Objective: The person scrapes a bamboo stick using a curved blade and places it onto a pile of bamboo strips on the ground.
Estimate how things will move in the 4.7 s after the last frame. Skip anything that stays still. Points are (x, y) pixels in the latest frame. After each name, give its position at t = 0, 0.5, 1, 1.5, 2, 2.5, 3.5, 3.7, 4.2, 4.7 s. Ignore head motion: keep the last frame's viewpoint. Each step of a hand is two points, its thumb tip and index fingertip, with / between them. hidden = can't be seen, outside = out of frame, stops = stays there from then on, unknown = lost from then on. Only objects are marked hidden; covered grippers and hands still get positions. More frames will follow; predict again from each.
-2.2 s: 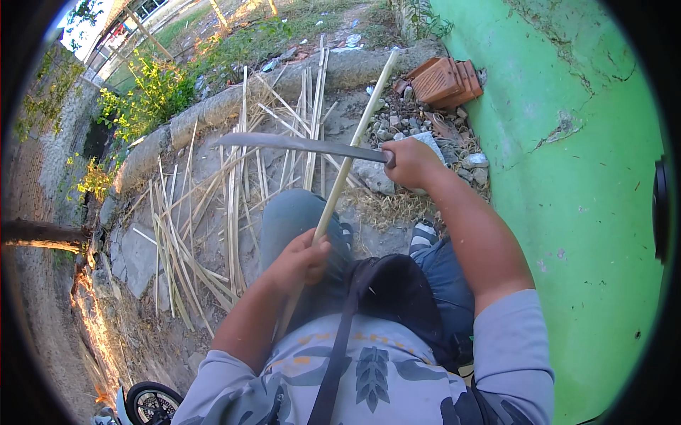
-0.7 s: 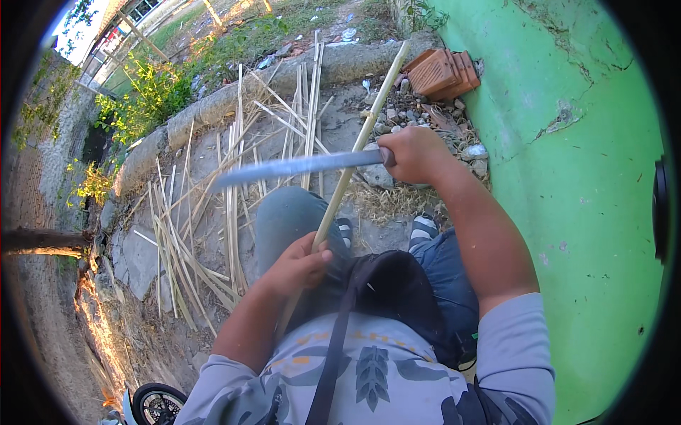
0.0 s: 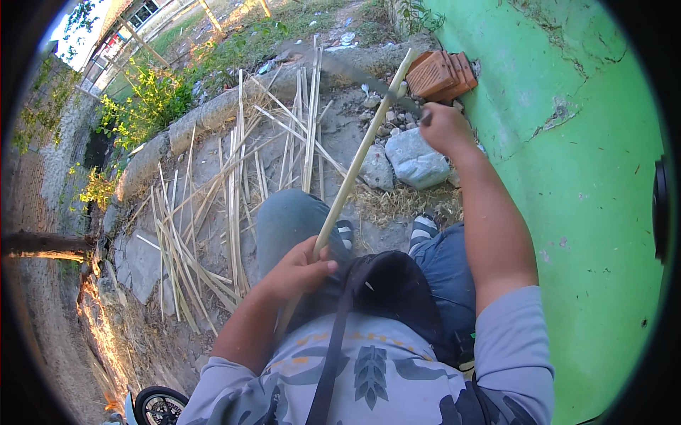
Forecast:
curved machete blade: (375, 83) (455, 43) (425, 46) (398, 35) (354, 46) (347, 60) (376, 44) (382, 42) (382, 43) (380, 47)
single bamboo stick: (343, 193) (290, 151) (163, 169) (97, 184) (194, 194) (237, 179) (292, 192) (297, 188) (304, 186) (304, 183)
left hand: (337, 264)/(324, 255) (275, 209)/(286, 222) (163, 184)/(175, 185) (67, 212)/(75, 195) (191, 191)/(200, 180) (215, 184)/(223, 174) (362, 314)/(345, 261) (465, 419)/(455, 313) outside/(495, 344) outside/(452, 356)
right hand: (420, 126)/(422, 122) (455, 112)/(456, 112) (442, 114)/(445, 115) (416, 113)/(423, 110) (384, 138)/(383, 136) (382, 139)/(380, 133) (393, 122)/(392, 119) stops

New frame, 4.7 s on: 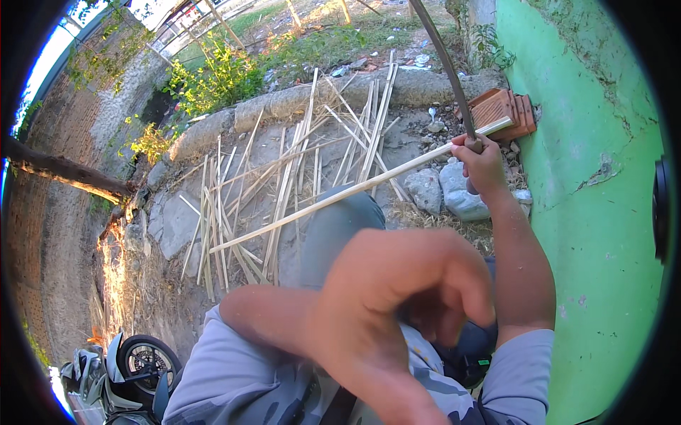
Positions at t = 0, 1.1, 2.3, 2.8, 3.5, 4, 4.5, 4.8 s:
curved machete blade: (453, 76) (394, 123) (378, 146) (371, 153) (401, 114) (398, 144) (399, 114) (372, 170)
single bamboo stick: (362, 186) (370, 205) (370, 192) (367, 189) (374, 188) (370, 184) (355, 174) (369, 183)
left hand: outside/(474, 314) (315, 265)/(314, 279) (337, 245)/(332, 248) (335, 244)/(330, 245) stops
right hand: (454, 147)/(454, 144) (450, 157)/(454, 151) (436, 176)/(441, 174) (432, 177)/(436, 174) (447, 166)/(452, 163) (455, 166)/(467, 161) (451, 160)/(456, 159) (443, 168)/(448, 164)

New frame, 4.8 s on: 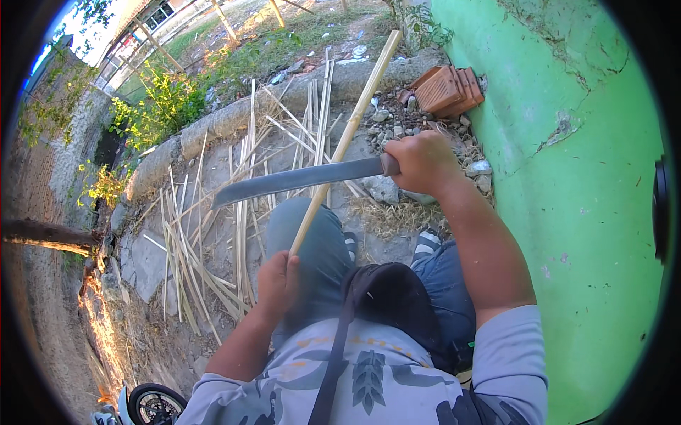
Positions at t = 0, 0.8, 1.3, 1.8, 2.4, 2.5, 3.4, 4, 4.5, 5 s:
curved machete blade: (321, 174) (337, 140) (332, 161) (343, 146) (369, 106) (346, 143) (380, 103) (393, 88) (383, 97) (397, 77)
left hand: (295, 256)/(294, 259) (298, 258)/(296, 259) (299, 260)/(296, 260) (289, 266)/(286, 271) (278, 272)/(275, 274) (280, 273)/(276, 277) (272, 273)/(270, 279) (277, 276)/(274, 281) (277, 276)/(272, 283) (270, 281)/(264, 284)
right hand: (395, 160)/(400, 154) (406, 152)/(410, 151) (405, 158)/(409, 155) (408, 150)/(411, 146) (428, 140)/(431, 138) (415, 150)/(419, 146) (439, 141)/(442, 137) (446, 133)/(451, 133) (439, 139)/(442, 139) (440, 134)/(442, 132)

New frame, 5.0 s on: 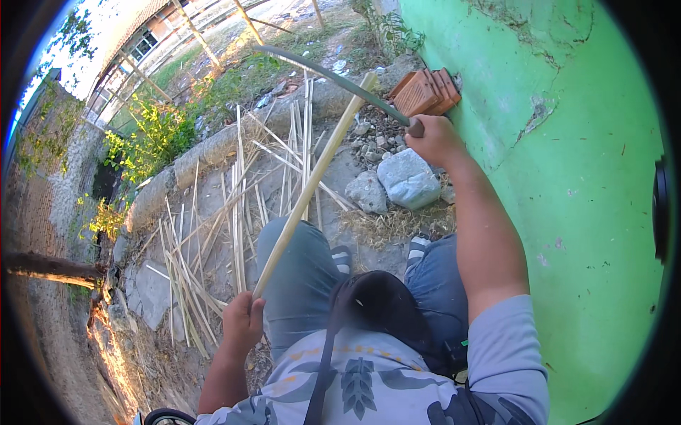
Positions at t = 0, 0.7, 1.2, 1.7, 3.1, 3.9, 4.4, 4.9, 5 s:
curved machete blade: (356, 90) (332, 122) (336, 120) (480, 90) (479, 99) (476, 151) (476, 148) stops
single bamboo stick: (301, 204) (306, 206) (303, 209) (275, 222) hidden hidden hidden hidden hidden
left hand: (261, 299)/(257, 303) (268, 299)/(263, 303) (267, 301)/(267, 306) (252, 302)/(254, 305) (263, 304)/(256, 307) (256, 290)/(244, 293) (257, 290)/(238, 290) (258, 294)/(251, 294) (260, 294)/(252, 295)
right hand: (406, 138)/(409, 137) (394, 143)/(398, 141) (400, 143)/(403, 139) (463, 128)/(469, 134) (475, 136)/(482, 141) (494, 188)/(501, 189) stops

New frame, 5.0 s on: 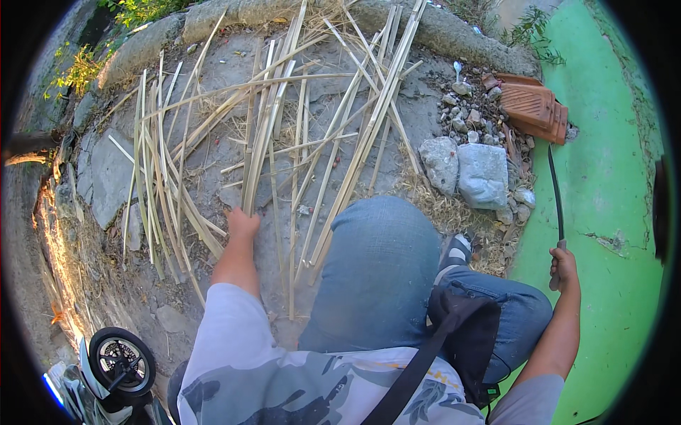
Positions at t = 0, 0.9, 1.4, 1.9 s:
bunch of bamboo strips: (267, 112) (260, 138) (270, 131) (274, 148)
left hand: (254, 217)/(240, 213) (259, 234)/(238, 233) (269, 242)/(257, 238) (244, 278)/(234, 272)
right hand: (552, 249)/(556, 254) (552, 245)/(556, 249) (548, 245)/(552, 247) (545, 240)/(548, 242)

